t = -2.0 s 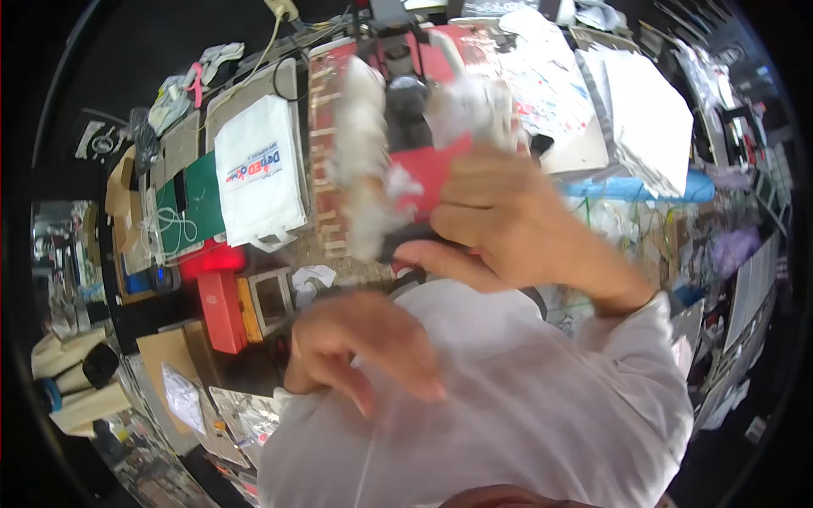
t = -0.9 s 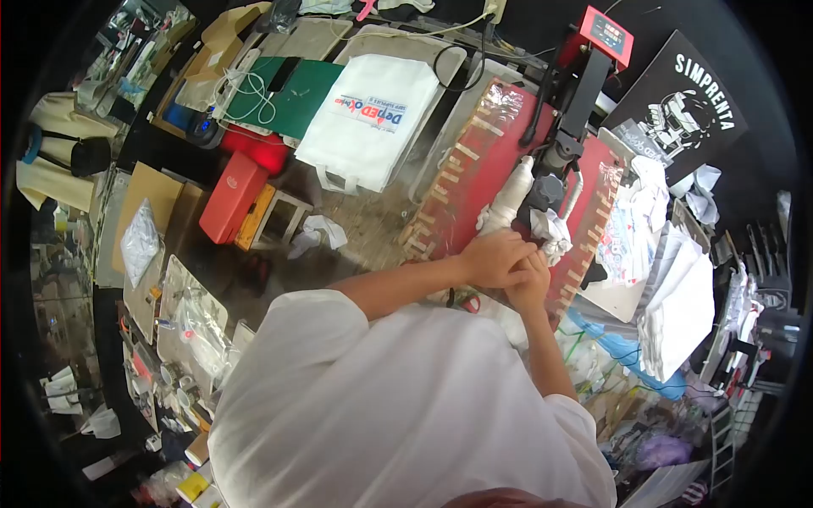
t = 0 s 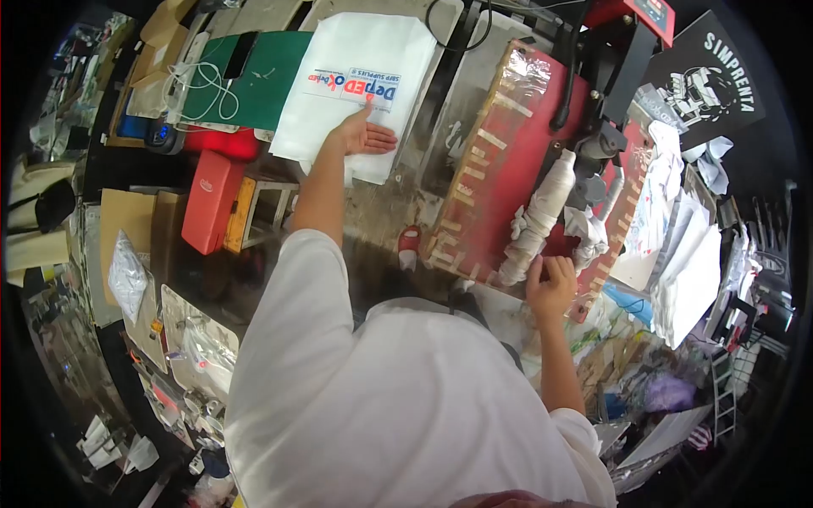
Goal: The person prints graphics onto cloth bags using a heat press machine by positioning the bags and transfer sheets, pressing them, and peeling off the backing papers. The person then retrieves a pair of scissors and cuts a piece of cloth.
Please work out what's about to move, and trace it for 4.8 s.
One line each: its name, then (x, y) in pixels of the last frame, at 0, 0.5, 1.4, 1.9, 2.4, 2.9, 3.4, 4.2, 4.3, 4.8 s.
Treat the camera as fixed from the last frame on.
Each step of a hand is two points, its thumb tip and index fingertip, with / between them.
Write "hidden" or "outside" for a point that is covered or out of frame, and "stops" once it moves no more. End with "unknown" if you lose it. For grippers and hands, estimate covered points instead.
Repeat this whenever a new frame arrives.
red heat press lid with cloth-wrapped lever: (546, 180) (552, 179) (555, 179) (554, 178) (553, 175) (553, 176) (551, 180) (561, 190) (559, 186) (569, 208)
left hand: (370, 97)/(390, 136) (369, 95)/(388, 141) (407, 19)/(420, 57) (408, 30)/(415, 69) (428, 40)/(417, 68) (412, 42)/(411, 72) (363, 100)/(378, 146) (559, 171)/(535, 151) (601, 193)/(571, 148) (603, 174)/(572, 164)
right hand: (540, 260)/(543, 267) (542, 258)/(545, 263) (545, 256)/(547, 259) (545, 256)/(547, 255) (545, 257)/(546, 255) (545, 257)/(547, 256) (542, 257)/(545, 261) (540, 268)/(543, 278) (536, 272)/(539, 281) (578, 339)/(572, 339)

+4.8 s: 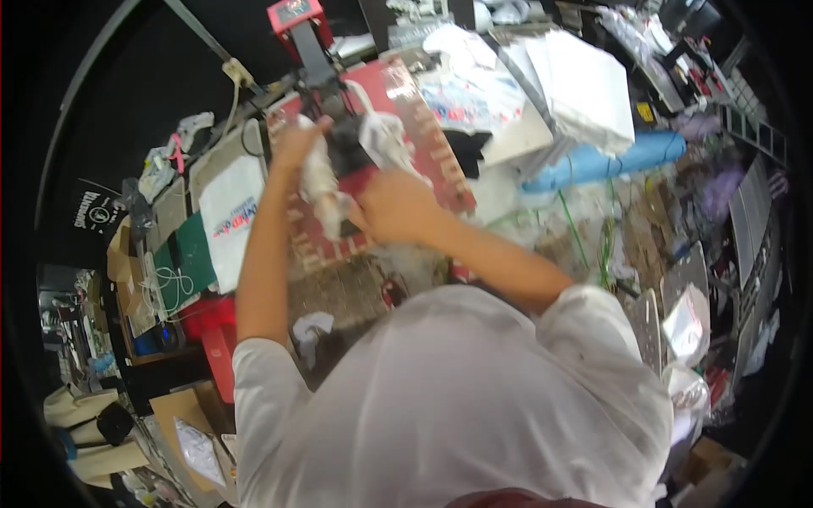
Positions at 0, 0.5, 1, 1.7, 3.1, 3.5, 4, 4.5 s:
red heat press lid with cloth-wrapped lever: (362, 159) (321, 103) stops
small black rag: (466, 150) (466, 150) (476, 147) hidden hidden (303, 185) (399, 139) (565, 201)
translucent backing film: hidden hidden hidden hidden hidden (354, 171) (379, 156) (539, 187)
left hand: (320, 125)/(313, 140) (306, 303)/(325, 309) (403, 279)/(396, 274) (378, 260)/(364, 234) (329, 216)/(316, 204) (326, 204)/(326, 194) (331, 232)/(319, 226) (382, 208)/(377, 202)
right hand: (350, 210)/(375, 218) (503, 133)/(501, 137) (459, 160)/(453, 144) (386, 191)/(379, 173) (331, 173)/(325, 154) (318, 194)/(307, 172) (397, 129)/(399, 109) (574, 174)/(573, 175)

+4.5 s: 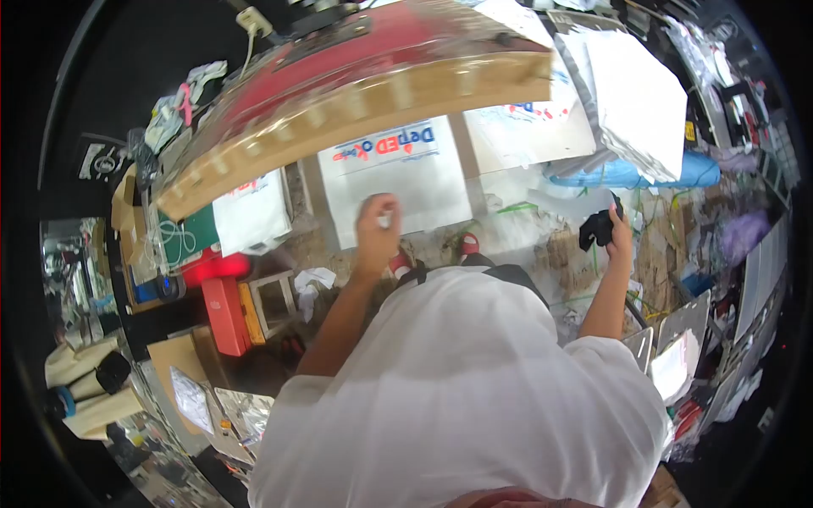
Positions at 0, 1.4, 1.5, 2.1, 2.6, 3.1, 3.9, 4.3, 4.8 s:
small black rag: (596, 230) (511, 135) (511, 133) (522, 110) stops
stack of printed logo transfer sheets: (523, 110) (523, 110) (523, 110) (533, 77) (547, 73) (542, 73) (541, 76) (532, 79) (538, 62)
left hand: (399, 211)/(395, 203) (525, 162)/(506, 150) (532, 161)/(507, 144) (524, 105)/(523, 84) (533, 81)/(541, 63) (530, 89)/(535, 62) (528, 88)/(530, 66) (528, 97)/(524, 77) (539, 92)/(532, 67)
right hand: (612, 202)/(609, 199) (536, 96)/(524, 85) (553, 65)/(544, 60) (550, 73)/(532, 63) (546, 69)/(532, 61) (543, 72)/(526, 66) (538, 72)/(522, 64) (528, 82)/(523, 59) (537, 65)/(533, 53)

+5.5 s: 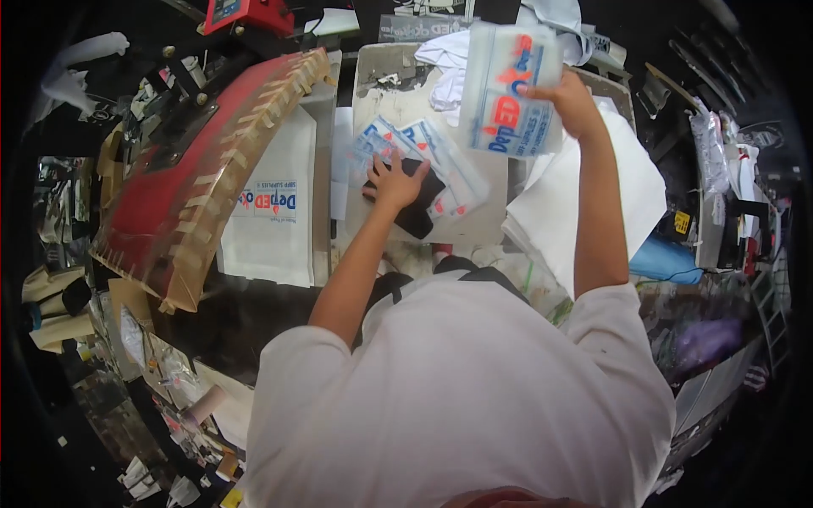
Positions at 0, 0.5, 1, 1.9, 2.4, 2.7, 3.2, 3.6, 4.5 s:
small black rag: (409, 193) (376, 210) stops
stack of printed logo transfer sheets: (513, 91) (441, 172) (441, 177) (238, 280) (253, 247) (253, 268) (269, 268) (264, 259) (259, 262)
left hand: (426, 170)/(395, 153) (435, 183)/(435, 162) (413, 199)/(415, 165) (201, 293)/(201, 270) (224, 254)/(214, 222) (212, 237)/(214, 205) (231, 296)/(226, 262) (239, 276)/(240, 256) (234, 267)/(234, 255)
right hand: (522, 90)/(522, 77) (465, 192)/(460, 151) (487, 215)/(490, 190) (267, 280)/(262, 265) (288, 262)/(280, 249) (289, 276)/(278, 268) (299, 266)/(295, 253) (283, 261)/(289, 249) (275, 271)/(278, 259)

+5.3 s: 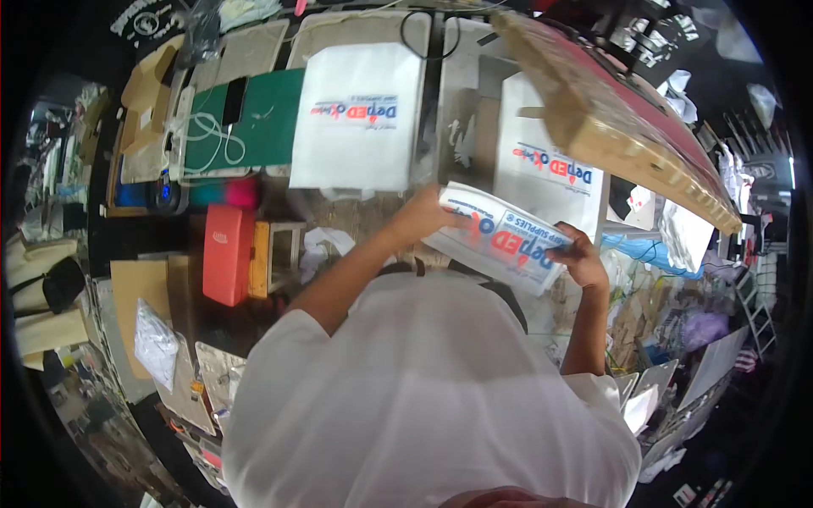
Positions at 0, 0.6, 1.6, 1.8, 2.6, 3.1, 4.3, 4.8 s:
stack of printed logo transfer sheets: (498, 236) (405, 190) (387, 142) (391, 148) (389, 143) (385, 135) (380, 136) (367, 104)
pink lint roller: outside outside outside outside (275, 8) (275, 43) (277, 53) (277, 53)
left hand: (472, 223)/(475, 204) (372, 160)/(380, 141) outside outside (276, 4)/(277, 7) (269, 49)/(276, 36) outside outside
right hand: (549, 256)/(550, 229) (414, 194)/(406, 173) (382, 144)/(394, 142) (388, 148)/(400, 149) (387, 146)/(395, 145) (379, 138)/(389, 136) (373, 139)/(384, 138) (365, 109)/(375, 106)

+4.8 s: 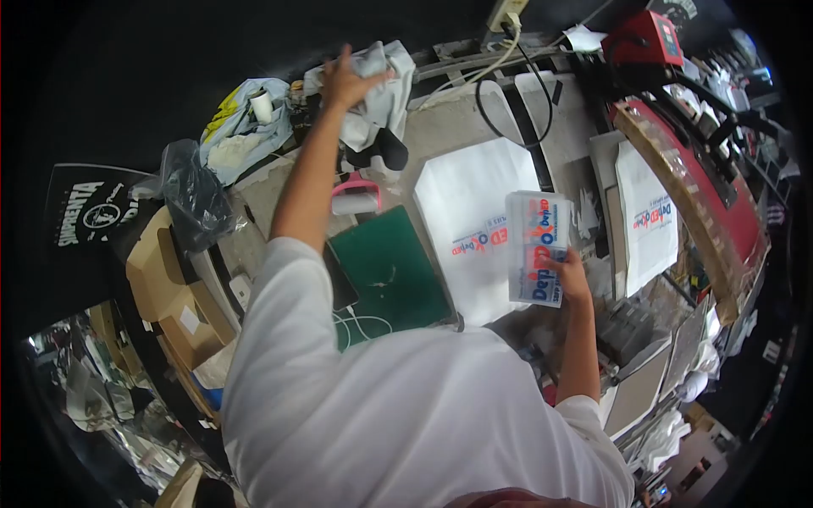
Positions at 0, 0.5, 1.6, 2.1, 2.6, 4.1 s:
stack of printed logo transfer sheets: (537, 249) (531, 187) hidden hidden hidden hidden
crumpled white and black garment: (375, 93) (341, 162) (335, 92) (343, 91) (344, 65) (348, 66)
black garment with printed lettering: hidden (332, 169) (332, 169) (332, 169) (307, 123) (300, 70)
left hand: (372, 69)/(340, 54) (318, 214)/(314, 199) (306, 71)/(301, 42) (354, 145)/(322, 95) (331, 93)/(329, 70) (347, 88)/(317, 56)
right hand: (543, 259)/(544, 247) (542, 196)/(541, 185) (339, 84)/(329, 79) (393, 122)/(361, 89) (376, 67)/(375, 53) (368, 79)/(373, 42)

